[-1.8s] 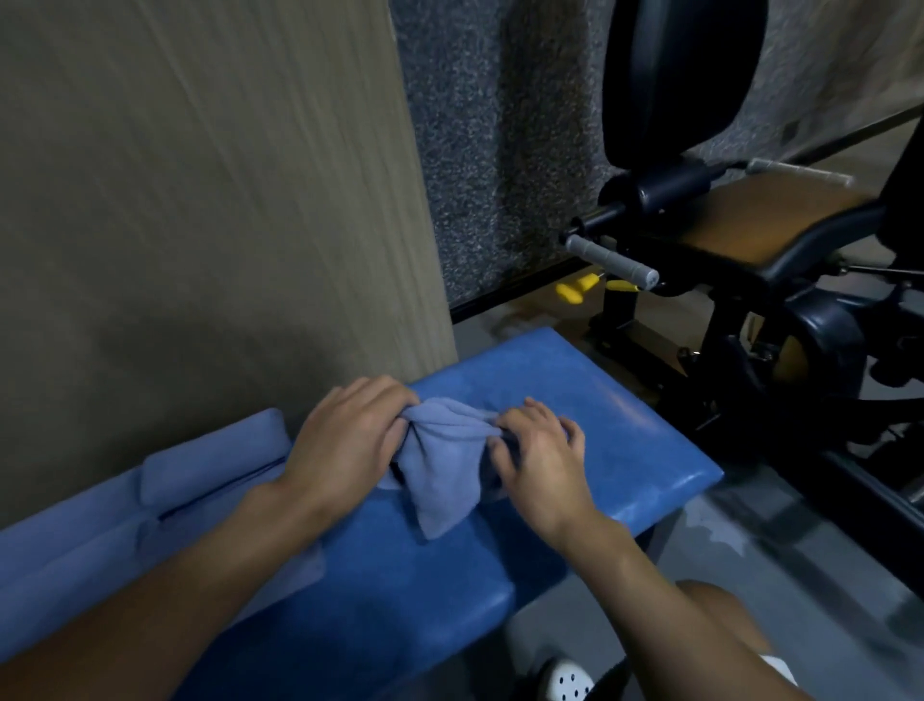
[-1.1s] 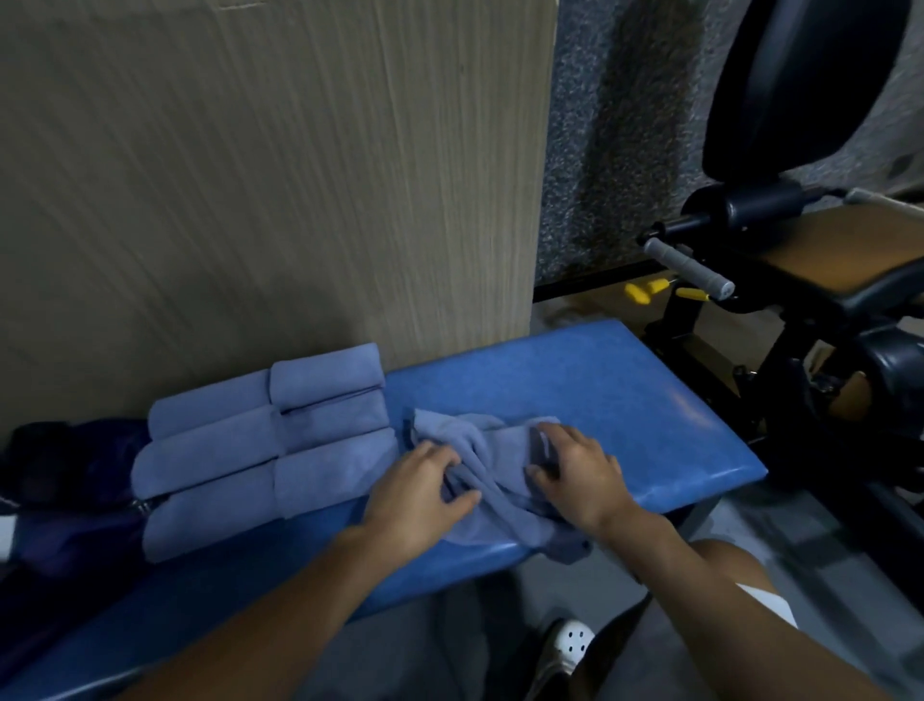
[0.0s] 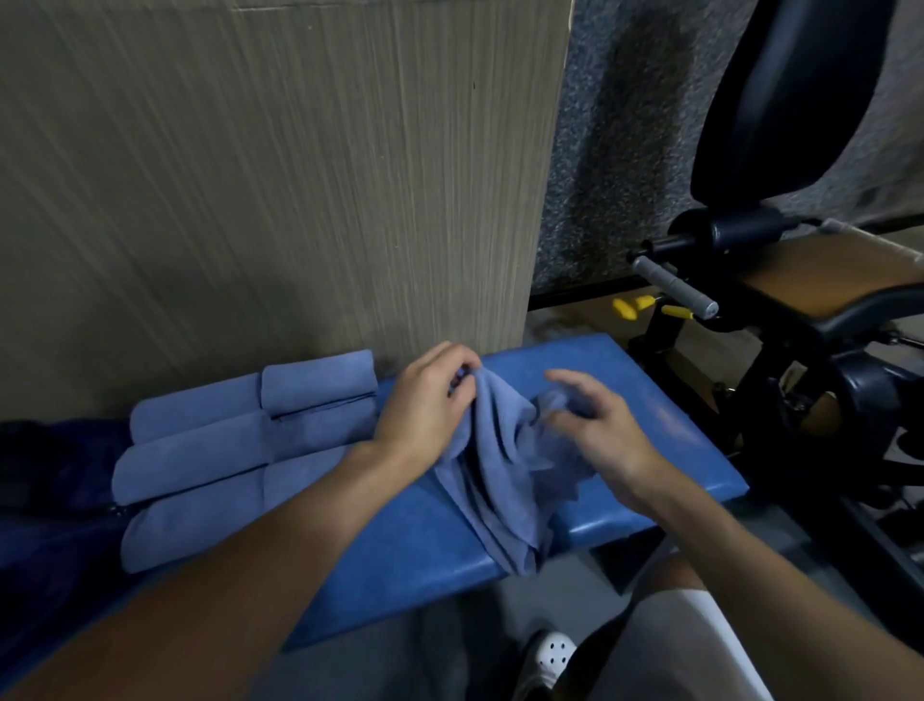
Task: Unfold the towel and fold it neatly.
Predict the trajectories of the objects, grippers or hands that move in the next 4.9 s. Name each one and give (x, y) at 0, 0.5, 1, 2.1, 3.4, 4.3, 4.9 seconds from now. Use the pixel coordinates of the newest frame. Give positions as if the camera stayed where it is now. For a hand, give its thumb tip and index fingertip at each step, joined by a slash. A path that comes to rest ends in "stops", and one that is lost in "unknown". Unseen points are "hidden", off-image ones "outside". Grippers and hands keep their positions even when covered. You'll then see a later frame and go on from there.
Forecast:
blue towel: (508, 463) (516, 463) (527, 482) (521, 451) (495, 444) (508, 383) (551, 339)
left hand: (465, 375)/(475, 371) (473, 412)/(456, 434) (475, 474)/(460, 476) (515, 380)/(502, 357) (356, 314)/(379, 291) (349, 232)/(368, 201) (373, 188)/(389, 154)
right hand: (543, 410)/(544, 376) (532, 399)/(551, 425) (558, 427)/(563, 416) (527, 382)/(540, 407) (607, 328)/(599, 321) (681, 325)/(659, 290) (751, 263)/(735, 232)

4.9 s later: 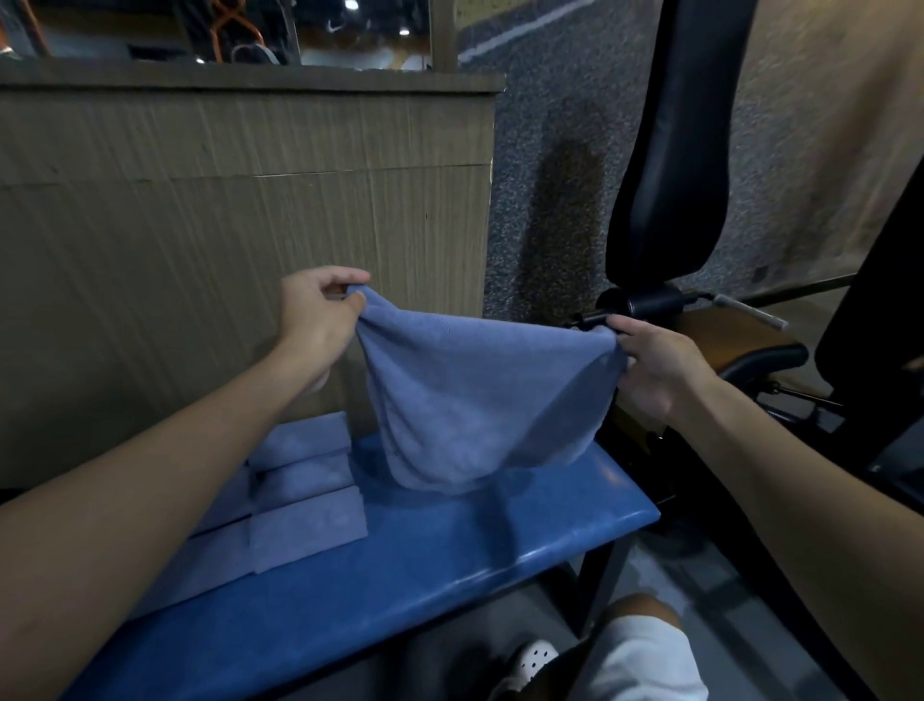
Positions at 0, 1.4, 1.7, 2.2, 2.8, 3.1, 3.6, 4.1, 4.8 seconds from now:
blue towel: (484, 395) (448, 446) (468, 433) (467, 362) (474, 498) (473, 511) (470, 520) (468, 515) (475, 520)
left hand: (356, 294)/(368, 273) (336, 311)/(346, 291) (340, 337)/(346, 332) (362, 280)/(368, 277) (374, 505)/(383, 512) (381, 481)/(392, 489) (412, 437)/(419, 434) (410, 435)/(408, 440) (423, 442)/(430, 438)
right hand: (613, 339)/(603, 318) (577, 390)/(571, 381) (606, 358)/(583, 362) (594, 310)/(578, 301) (577, 515)/(569, 523) (572, 490)/(564, 504) (525, 439)/(518, 437) (531, 441)/(516, 421) (561, 447)/(557, 432)

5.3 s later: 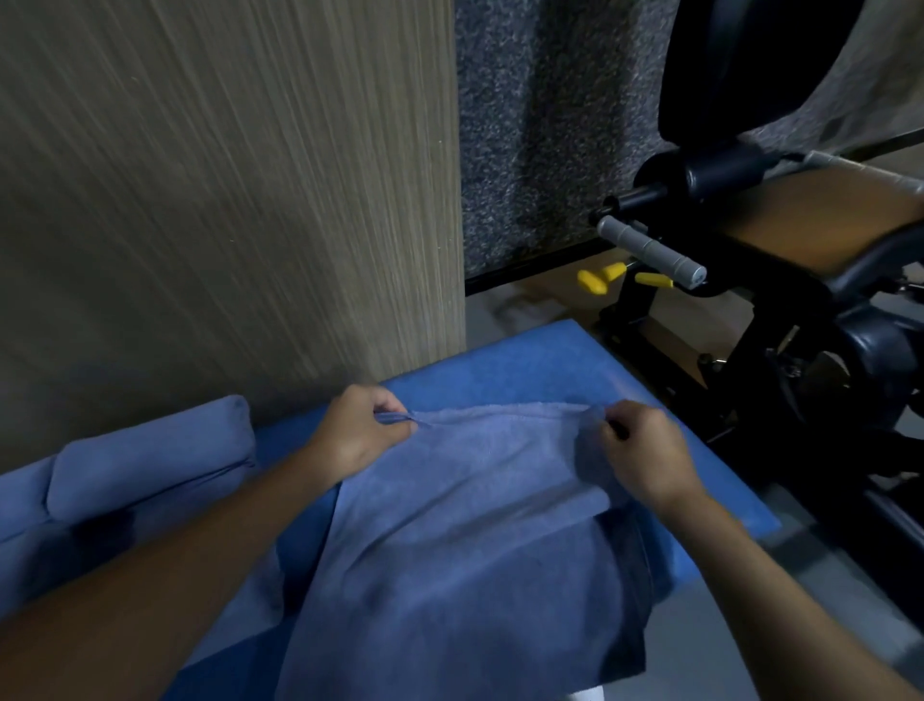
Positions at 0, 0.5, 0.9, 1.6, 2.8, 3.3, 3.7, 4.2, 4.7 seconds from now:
blue towel: (474, 549) (477, 543) (485, 545) outside hidden hidden outside (392, 660) outside
left hand: (412, 427)/(407, 431) (411, 432)/(418, 429) (402, 429)/(393, 432) (411, 581)/(395, 466) (193, 671)/(296, 610) unknown
right hand: (603, 425)/(602, 438) (600, 403)/(605, 410) (654, 412)/(660, 410) (452, 457)/(384, 315) unknown

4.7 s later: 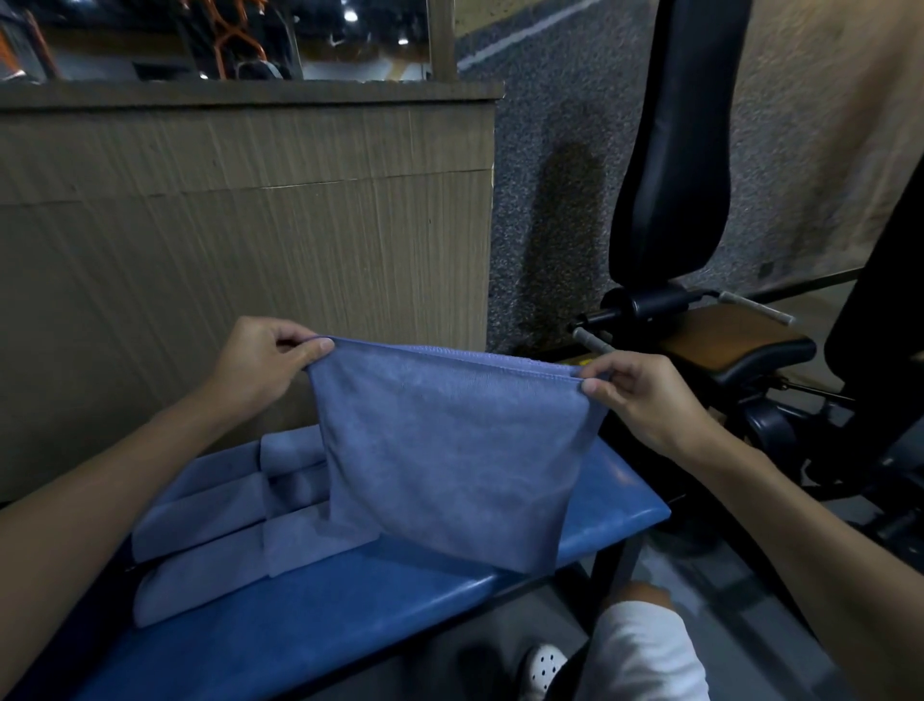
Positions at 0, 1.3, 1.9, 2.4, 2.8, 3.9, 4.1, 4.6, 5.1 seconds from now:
blue towel: (455, 451) (475, 435) (482, 437) (485, 423) (494, 431) (495, 449) (496, 516) (498, 521) (490, 520)
left hand: (327, 342)/(330, 346) (347, 348)/(356, 347) (356, 344)/(359, 338) (358, 336)/(361, 328) (365, 341)/(371, 348) (391, 452)/(398, 454) (392, 530)/(394, 534) (403, 485)/(403, 493) (398, 478)/(399, 488)
right hand: (582, 384)/(579, 383) (613, 354)/(613, 369) (619, 333)/(622, 353) (633, 334)/(625, 336) (640, 330)/(634, 344) (607, 447)/(602, 446) (618, 520)/(612, 527) (591, 478)/(587, 484) (572, 466)/(571, 468)

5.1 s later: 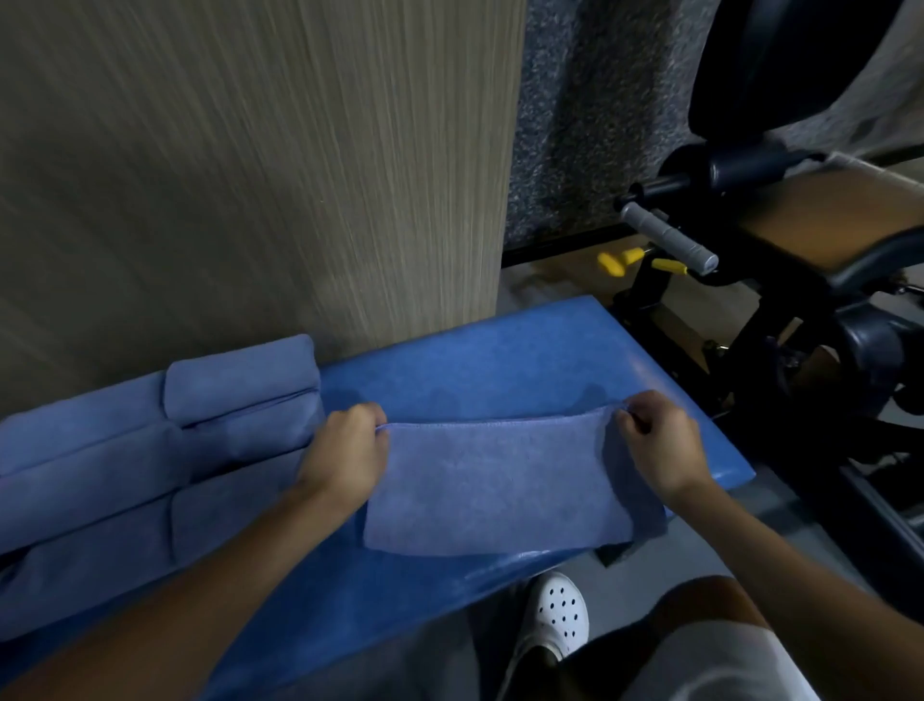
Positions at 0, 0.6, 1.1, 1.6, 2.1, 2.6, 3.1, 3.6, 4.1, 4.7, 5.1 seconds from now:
blue towel: (502, 484) (506, 483) (508, 483) (521, 483) (512, 482) (513, 488) (506, 490) (497, 499) (525, 522) (538, 482) (539, 504)
left hand: (374, 424)/(375, 438) (489, 503)/(490, 447) (485, 498)/(482, 433) (495, 485)/(499, 430) (553, 502)/(561, 446) (557, 451)/(554, 452) (552, 420)/(547, 409) (532, 426)/(521, 416) (517, 445)/(498, 392) (501, 415)/(501, 391) (497, 470)/(501, 431)
right hand: (622, 411)/(621, 414) (527, 461)/(528, 431) (550, 457)/(550, 419) (564, 450)/(566, 421) (607, 456)/(646, 470) (615, 458)/(645, 420) (568, 467)/(573, 437) (562, 490)/(592, 459) (572, 461)/(594, 412) (587, 429)/(596, 399) (580, 463)/(603, 445)

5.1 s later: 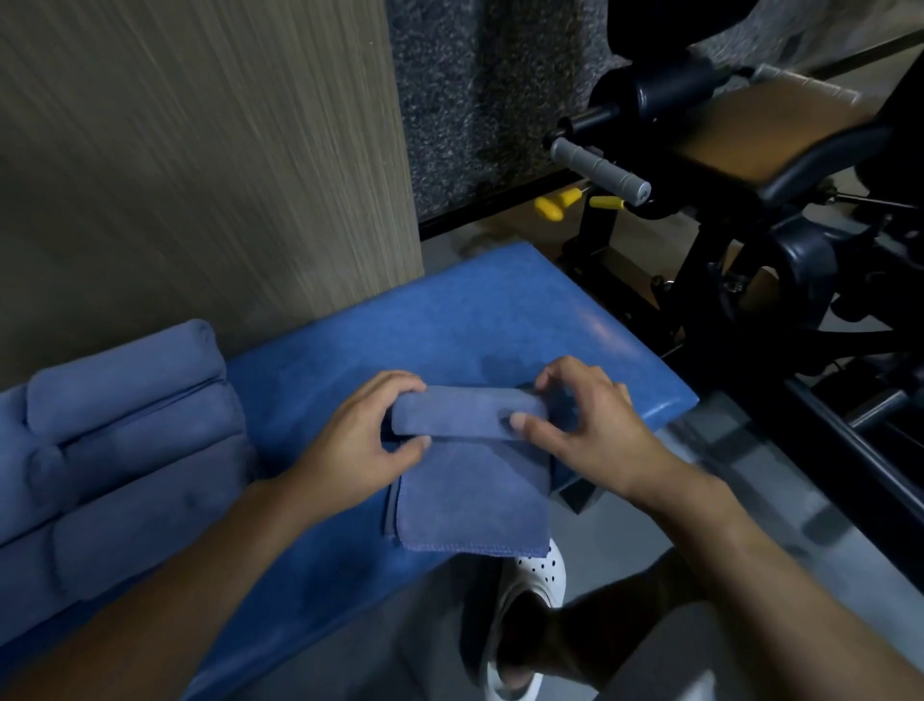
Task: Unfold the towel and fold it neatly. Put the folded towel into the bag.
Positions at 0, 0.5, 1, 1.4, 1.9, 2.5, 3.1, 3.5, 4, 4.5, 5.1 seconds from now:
blue towel: (471, 465) (473, 469) (463, 412) (458, 443) (452, 447) (116, 447) (133, 451) (120, 458) stops
left hand: (428, 436)/(427, 395) (437, 435)/(416, 380) (412, 407)/(409, 368) (412, 437)/(405, 430) (415, 470)/(388, 400) (47, 463)/outside (60, 500)/(62, 454) outside outside outside unknown
right hand: (510, 415)/(535, 392) (520, 435)/(536, 375) (503, 414)/(514, 368) (496, 428)/(523, 422) (486, 448)/(509, 406) (167, 416)/(223, 388) (170, 419)/(220, 399) outside outside outside outside

